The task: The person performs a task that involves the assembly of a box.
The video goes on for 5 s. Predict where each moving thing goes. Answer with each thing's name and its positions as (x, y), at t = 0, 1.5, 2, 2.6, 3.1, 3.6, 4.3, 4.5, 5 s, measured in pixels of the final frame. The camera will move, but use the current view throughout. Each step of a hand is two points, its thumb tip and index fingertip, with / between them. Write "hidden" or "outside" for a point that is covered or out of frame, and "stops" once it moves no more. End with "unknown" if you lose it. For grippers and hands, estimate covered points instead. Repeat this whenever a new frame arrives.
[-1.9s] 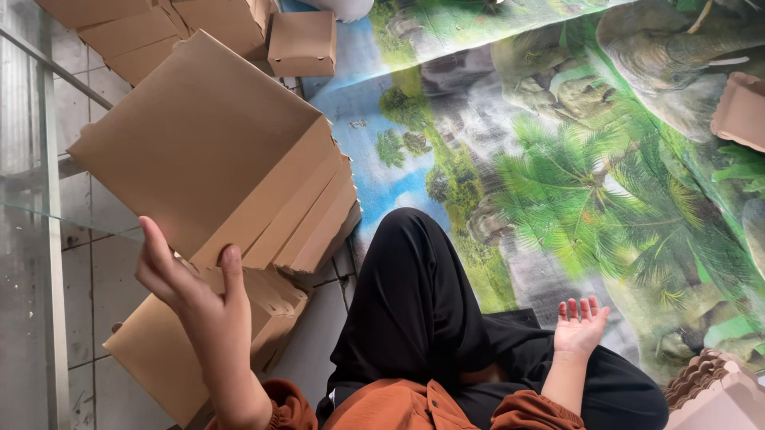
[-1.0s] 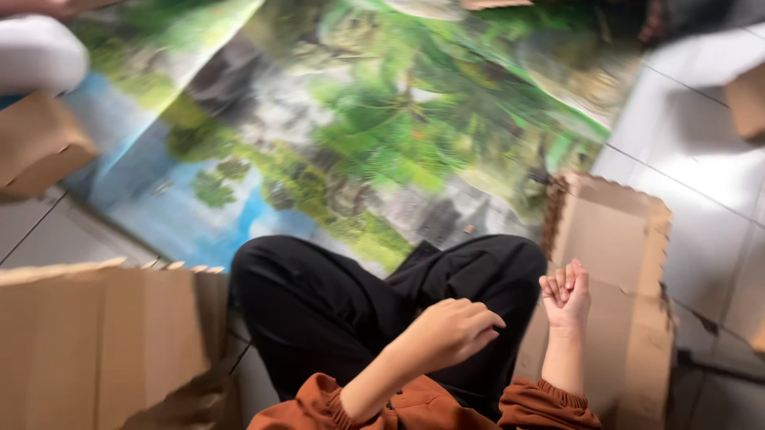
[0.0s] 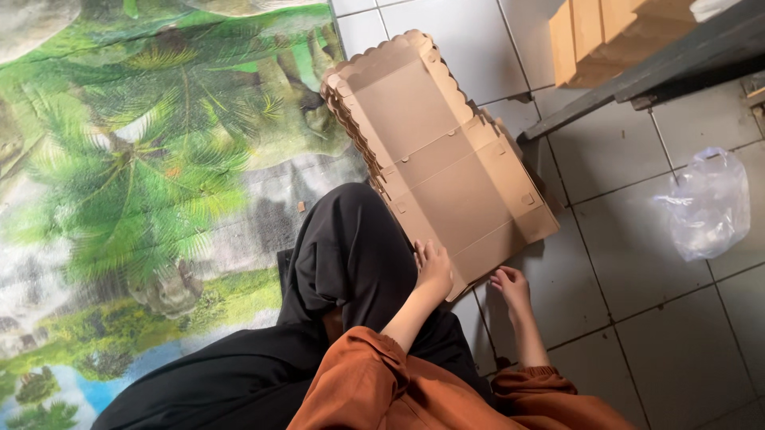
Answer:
flat brown cardboard box blank with scalloped edges: (439, 167) (439, 167) (436, 164) (434, 168) (346, 109) (115, 186) (148, 199) stops
left hand: (450, 273)/(443, 256) (447, 273)/(455, 253) (449, 246)/(427, 236) (447, 271)/(453, 248) (292, 244)/(283, 214) (99, 286)/(76, 279) (173, 281)/(173, 270) (234, 269)/(233, 253) (243, 267)/(241, 242)
right hand: (499, 271)/(503, 268) (456, 294)/(450, 279) (513, 272)/(508, 260) (512, 263)/(489, 259) (398, 204)/(408, 212) (200, 251)/(195, 243) (258, 208)/(269, 178) (254, 204)/(255, 191) (264, 247)/(251, 234)

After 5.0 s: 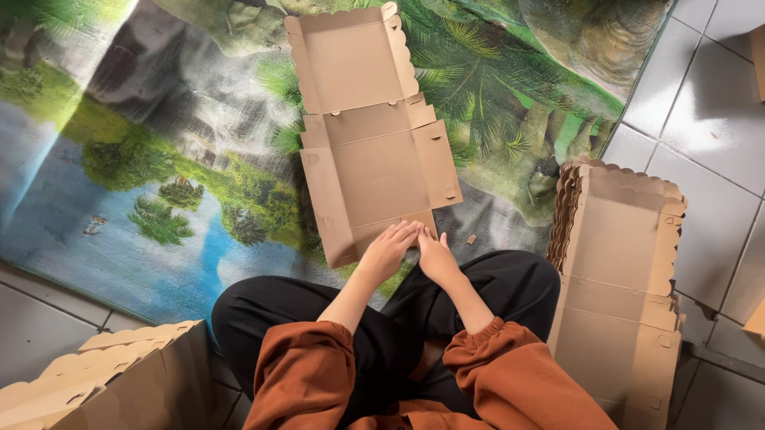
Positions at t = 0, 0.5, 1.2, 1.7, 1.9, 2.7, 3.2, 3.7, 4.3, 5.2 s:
left hand: (399, 250)/(417, 232) (417, 245)/(432, 225) (421, 252)/(432, 228) (420, 254)/(430, 233) (420, 252)/(429, 231) (420, 256)/(428, 233) (406, 254)/(421, 227) (344, 272)/(321, 250) (365, 284)/(370, 253) (366, 286)/(367, 261)
right hand: (425, 248)/(420, 228) (445, 254)/(442, 249) (445, 258)/(437, 231) (442, 254)/(437, 222) (438, 250)/(436, 219) (440, 250)/(438, 224) (445, 267)/(443, 242) (439, 252)/(436, 242) (432, 250)/(421, 223) (375, 263)/(362, 250)

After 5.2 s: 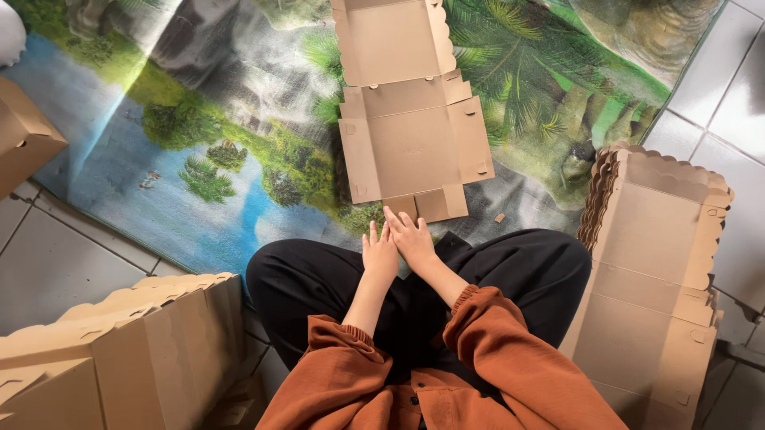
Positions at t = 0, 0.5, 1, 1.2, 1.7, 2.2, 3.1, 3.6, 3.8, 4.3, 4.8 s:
flat brown cardboard box blank with scalloped edges: (404, 107) (404, 107) (405, 110) (403, 112) (403, 110) (403, 113) (413, 101) (416, 116) stops
right hand: (399, 229)/(388, 216) (396, 227)/(385, 210) (391, 224)/(383, 209) (392, 227)/(383, 215) (397, 241)/(388, 226) (442, 217)/(426, 210) (476, 212)/(452, 179) (494, 195)/(489, 192) (497, 188)/(493, 178) (480, 182)/(490, 149) (453, 221)/(444, 186)

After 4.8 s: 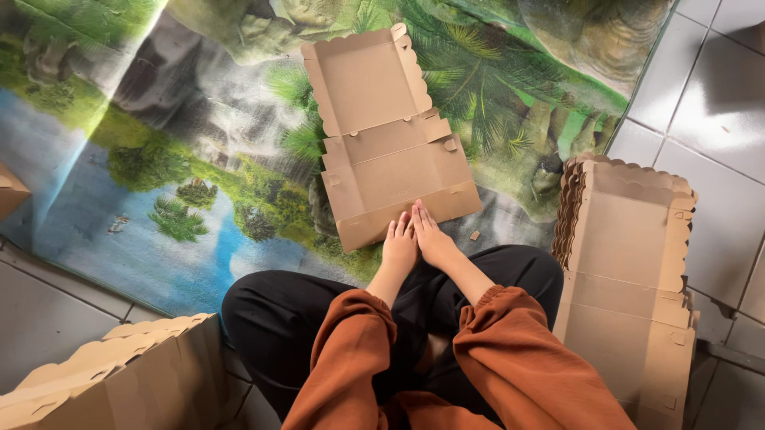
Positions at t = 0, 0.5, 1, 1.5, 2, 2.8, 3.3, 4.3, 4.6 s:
flat brown cardboard box blank with scalloped edges: (386, 142) (388, 145) (391, 146) (393, 154) (380, 152) (349, 183) (347, 178) stops
left hand: (417, 243)/(419, 226) (402, 259)/(383, 232) (385, 263)/(374, 238) (370, 252)/(367, 248) (411, 276)/(414, 263) (357, 240)/(359, 217) (355, 242)/(350, 208) (372, 245)/(383, 221) (370, 248)/(381, 221)
right hand: (427, 242)/(415, 208) (437, 248)/(423, 211) (456, 254)/(452, 215) (404, 239)/(434, 237) (434, 232)/(440, 224) (406, 275)/(399, 262) (405, 247)/(389, 206) (421, 241)/(402, 212) (446, 237)/(430, 209)

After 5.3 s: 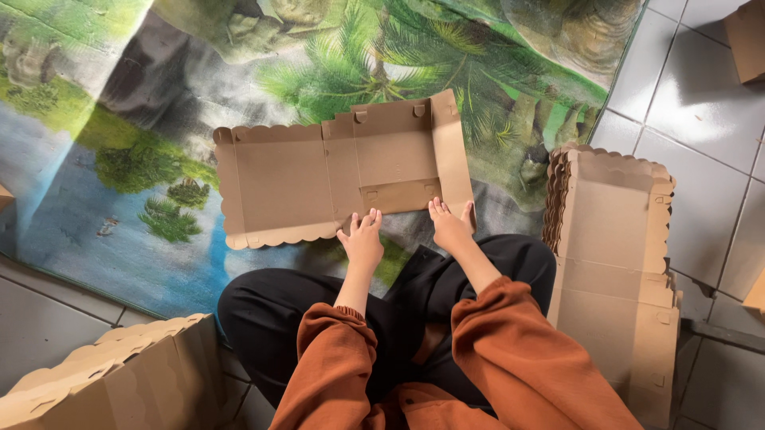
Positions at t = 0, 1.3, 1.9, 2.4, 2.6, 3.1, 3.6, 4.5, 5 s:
flat brown cardboard box blank with scalloped edges: (345, 172) (345, 172) (360, 182) (385, 187) (388, 188) (390, 187) (388, 183) stops
left hand: (370, 241)/(380, 215) (372, 250)/(379, 216) (378, 247)/(380, 217) (400, 264)/(387, 233) (396, 266)/(388, 235) (384, 254)/(381, 232) (378, 253)/(381, 236) (391, 250)/(397, 228) (387, 255)/(396, 231)
right hand: (446, 229)/(431, 203) (448, 228)/(436, 200) (444, 233)/(432, 234) (445, 224)/(440, 219) (447, 232)/(441, 229) (418, 265)/(409, 254) (414, 239)/(412, 237) (413, 250)/(398, 225) (411, 254)/(399, 225)

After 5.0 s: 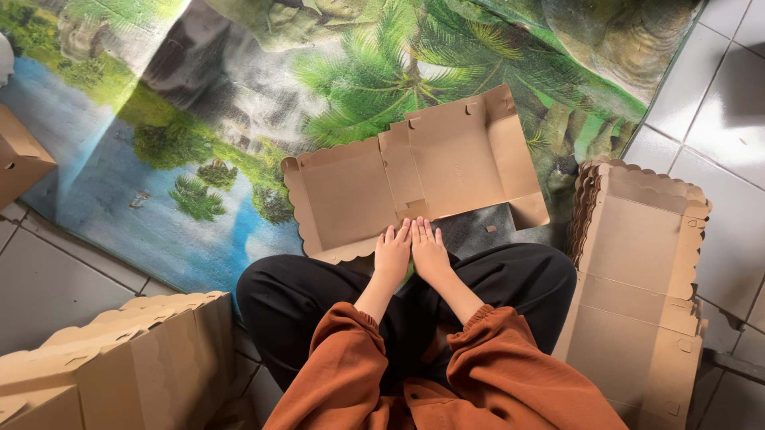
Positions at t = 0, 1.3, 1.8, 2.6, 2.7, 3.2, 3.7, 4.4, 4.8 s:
flat brown cardboard box blank with scalloped edges: (409, 174) (441, 163) (457, 159) stops
left hand: (401, 251)/(412, 228) (392, 247)/(403, 224) (380, 266)/(382, 251) (390, 260)/(398, 238) (394, 261)/(401, 235) stops
right hand: (425, 252)/(415, 222) (457, 233)/(448, 205) (438, 263)/(429, 260) (423, 258)/(402, 232) (421, 261)/(402, 236) (427, 259)/(404, 226) (427, 258)/(407, 224) (445, 229)/(446, 197) (428, 242)/(434, 209)

